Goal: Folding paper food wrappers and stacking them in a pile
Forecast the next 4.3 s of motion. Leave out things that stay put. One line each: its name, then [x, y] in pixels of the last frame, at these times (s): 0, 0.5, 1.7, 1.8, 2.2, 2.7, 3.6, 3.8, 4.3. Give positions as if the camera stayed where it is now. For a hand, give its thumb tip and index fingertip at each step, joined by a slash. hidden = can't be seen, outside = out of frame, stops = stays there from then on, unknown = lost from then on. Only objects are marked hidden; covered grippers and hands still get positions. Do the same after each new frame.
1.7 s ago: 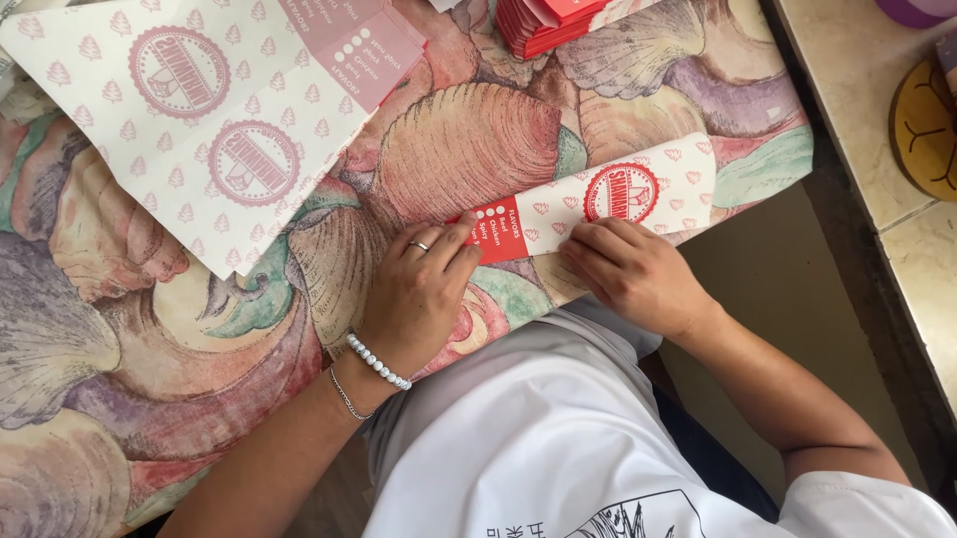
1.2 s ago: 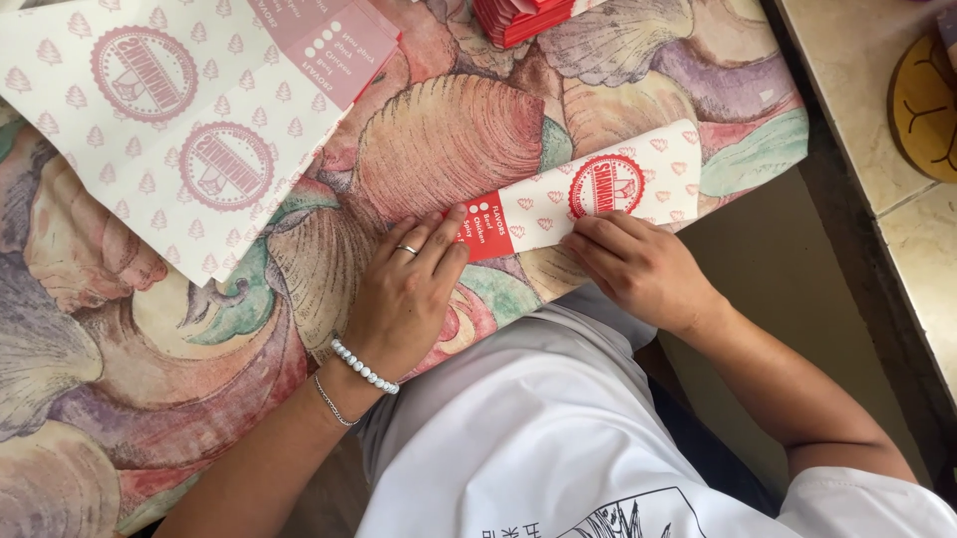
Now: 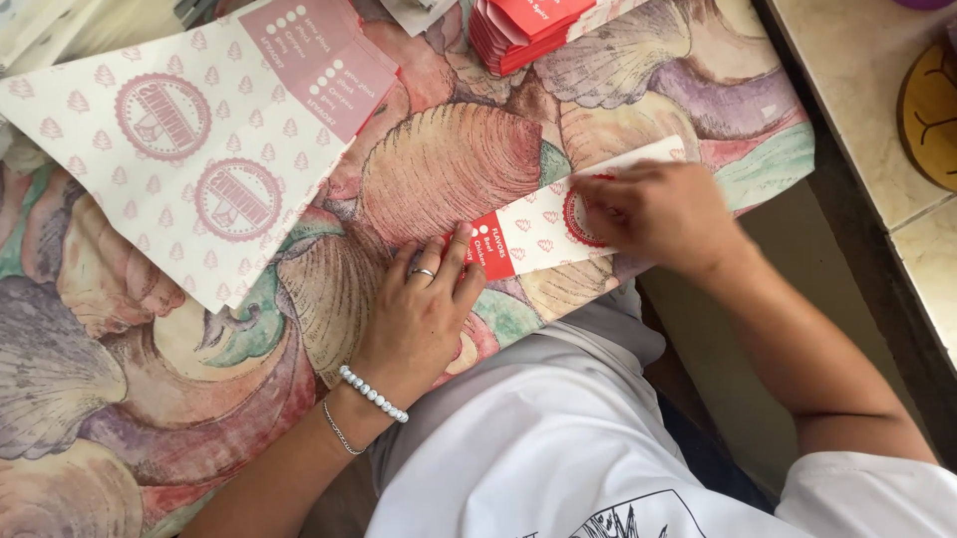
left hand: [454, 295]/[472, 268] [474, 307]/[515, 261] [479, 298]/[506, 277] [483, 297]/[507, 280] [478, 291]/[502, 277] [481, 291]/[504, 277] [484, 288]/[502, 275] [483, 288]/[503, 274] [479, 286]/[513, 275]
right hand: [595, 207]/[577, 189] [556, 285]/[544, 270] [621, 256]/[612, 250] [625, 255]/[618, 251] [640, 252]/[639, 251] [565, 271]/[565, 268] [638, 250]/[637, 247] [641, 252]/[641, 249] [570, 240]/[552, 221]

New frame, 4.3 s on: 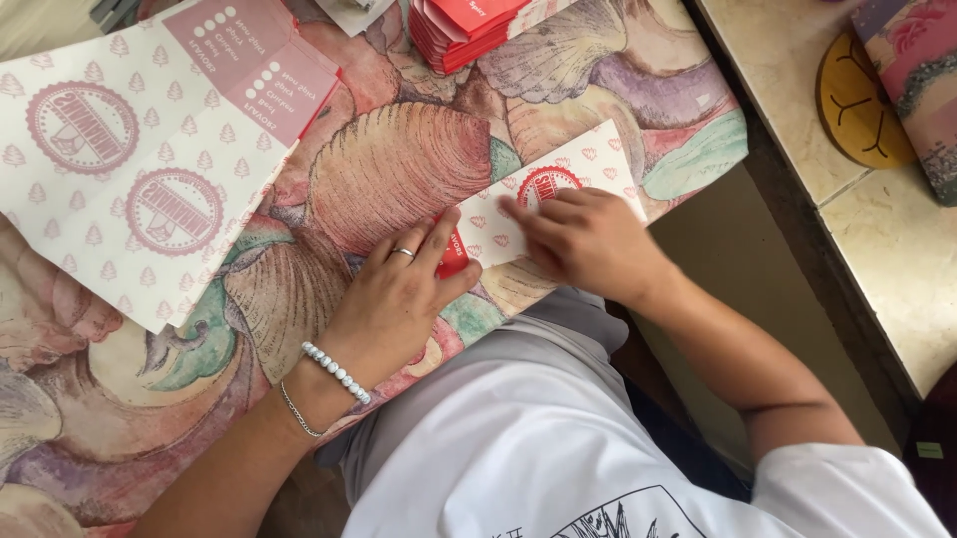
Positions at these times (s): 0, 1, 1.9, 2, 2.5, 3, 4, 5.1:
folded red and white paper wrapper: [508, 217] [511, 217] [512, 217] [509, 217] [509, 219] [508, 219] [487, 216] outside
left hand: [438, 282]/[472, 269] [448, 309]/[497, 259] [466, 272]/[492, 266] [471, 272]/[491, 268] [466, 271]/[494, 263] [462, 288]/[517, 252] [478, 280]/[461, 168] outside
right hand: [525, 230]/[506, 211] [582, 249]/[568, 231] [615, 230]/[602, 223] [581, 217]/[559, 194] [623, 118]/[620, 132] [627, 247]/[591, 241] [599, 166]/[613, 132] outside

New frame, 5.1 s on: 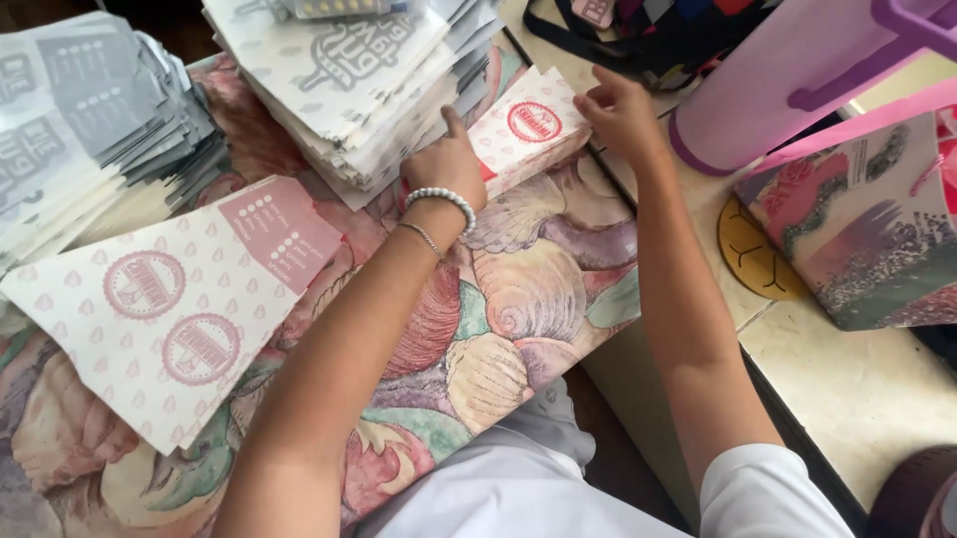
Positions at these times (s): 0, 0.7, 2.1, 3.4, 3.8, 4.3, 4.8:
folded red and white paper wrapper: [511, 138] [494, 161] stops
bunch of flat pink-printed paper wrappers: [187, 306] [187, 306] [196, 307] [205, 296] [202, 296] [208, 296] [198, 299]
left hand: [466, 186]/[446, 105] [340, 355]/[323, 327] [172, 429]/[168, 430] [176, 413]/[172, 414] [157, 410]/[105, 416] [149, 410]/[140, 425] [146, 431]/[80, 428]
right hand: [577, 96]/[592, 70] [440, 181]/[433, 142] [183, 394]/[180, 376] [184, 419]/[174, 409] [180, 366]/[179, 358] [178, 391]/[177, 383] [169, 381]/[177, 376]

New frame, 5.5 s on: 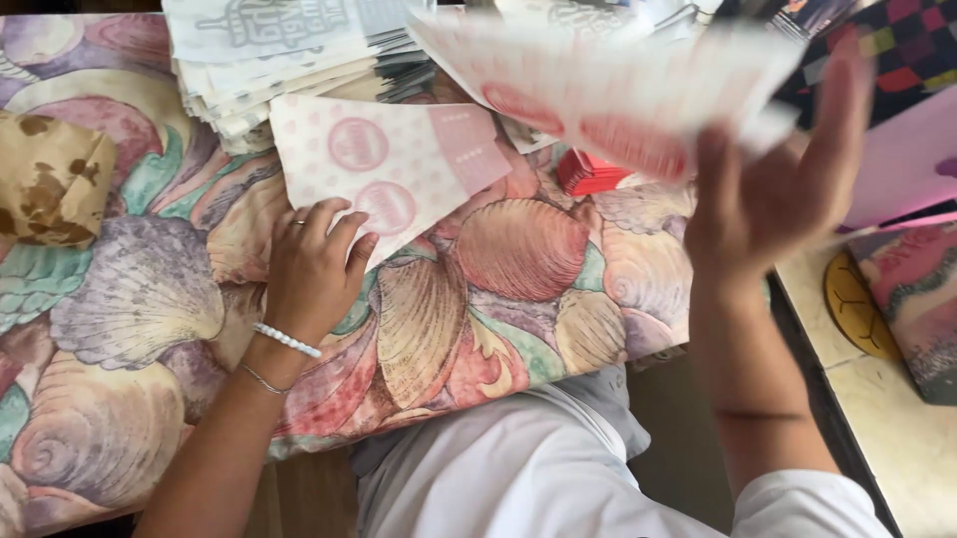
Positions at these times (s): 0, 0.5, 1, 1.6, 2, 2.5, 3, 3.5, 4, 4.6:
bunch of flat pink-printed paper wrappers: [598, 97] [571, 291] [597, 233] [591, 235] [580, 236] [578, 230] [583, 230] [589, 227] [590, 225] [594, 237]
left hand: [373, 234]/[365, 221] [512, 271]/[495, 272] [545, 211]/[541, 190] [537, 221]/[525, 211] [521, 211]/[520, 211] [516, 213]/[509, 207] [520, 211]/[522, 210] [511, 216]/[516, 202] [509, 210]/[513, 192] [516, 241]/[517, 216]
right hand: [719, 121]/[849, 72] [561, 367]/[590, 356] [661, 266]/[723, 219] [655, 276]/[731, 225] [643, 269]/[719, 220] [649, 262]/[708, 222] [638, 264]/[684, 220] [621, 205]/[638, 183] [631, 186]/[632, 189] [639, 197]/[635, 197]

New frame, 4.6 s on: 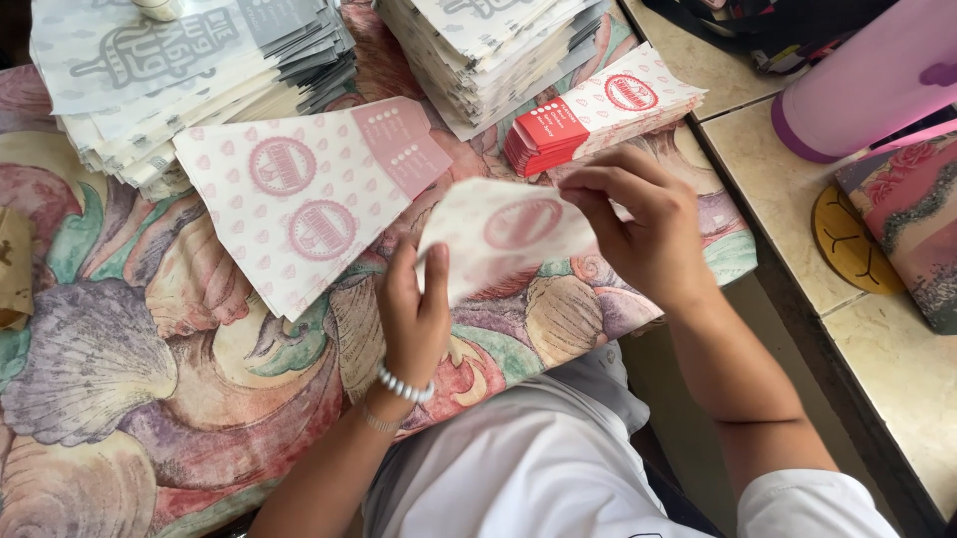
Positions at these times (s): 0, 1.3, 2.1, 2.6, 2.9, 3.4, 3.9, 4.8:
bunch of flat pink-printed paper wrappers: [523, 236] [538, 298] [537, 299] [542, 299] stops
left hand: [442, 253]/[441, 223] [453, 232]/[450, 244] [429, 247]/[430, 259] [476, 271]/[485, 240] [475, 272]/[487, 237] [478, 276]/[513, 239] [484, 280]/[505, 242] [529, 266]/[549, 230]
right hand: [564, 184]/[558, 186] [520, 237]/[524, 243] [515, 252]/[493, 243] [570, 233]/[565, 240] [613, 227]/[597, 227] [598, 245]/[581, 243] [600, 243]/[543, 237] [615, 244]/[611, 248]

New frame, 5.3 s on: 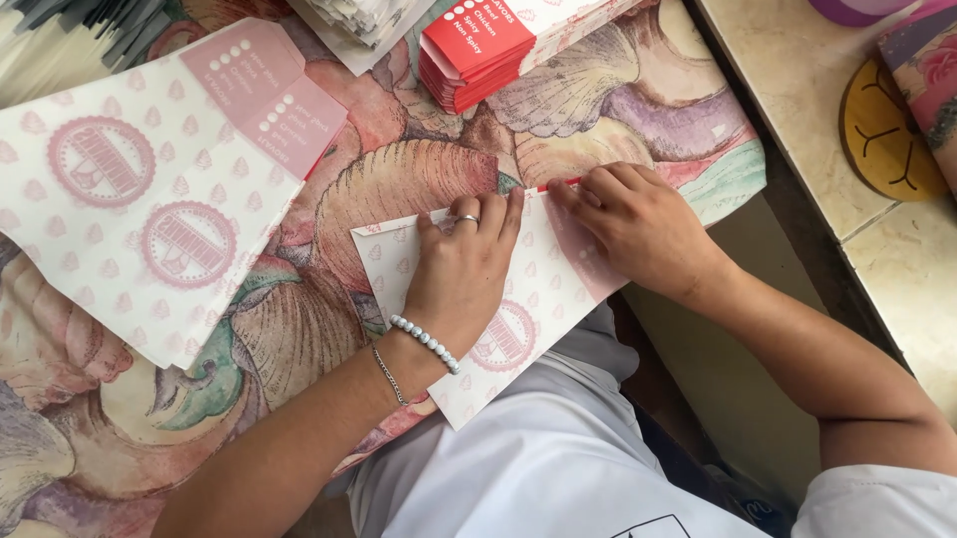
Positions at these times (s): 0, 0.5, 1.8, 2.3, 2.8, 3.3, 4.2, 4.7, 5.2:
left hand: [489, 248]/[513, 190] [493, 249]/[521, 194] [506, 238]/[524, 187] [453, 291]/[413, 219] [459, 277]/[439, 214] [465, 271]/[465, 203] [496, 255]/[495, 197] [502, 247]/[510, 195] [510, 229]/[510, 199]
right hand: [579, 209]/[559, 189] [575, 218]/[544, 186] [580, 229]/[547, 186] [566, 229]/[539, 186] [587, 230]/[558, 176] [584, 236]/[542, 190] [603, 233]/[568, 190] [682, 184]/[657, 118] [704, 183]/[704, 127]

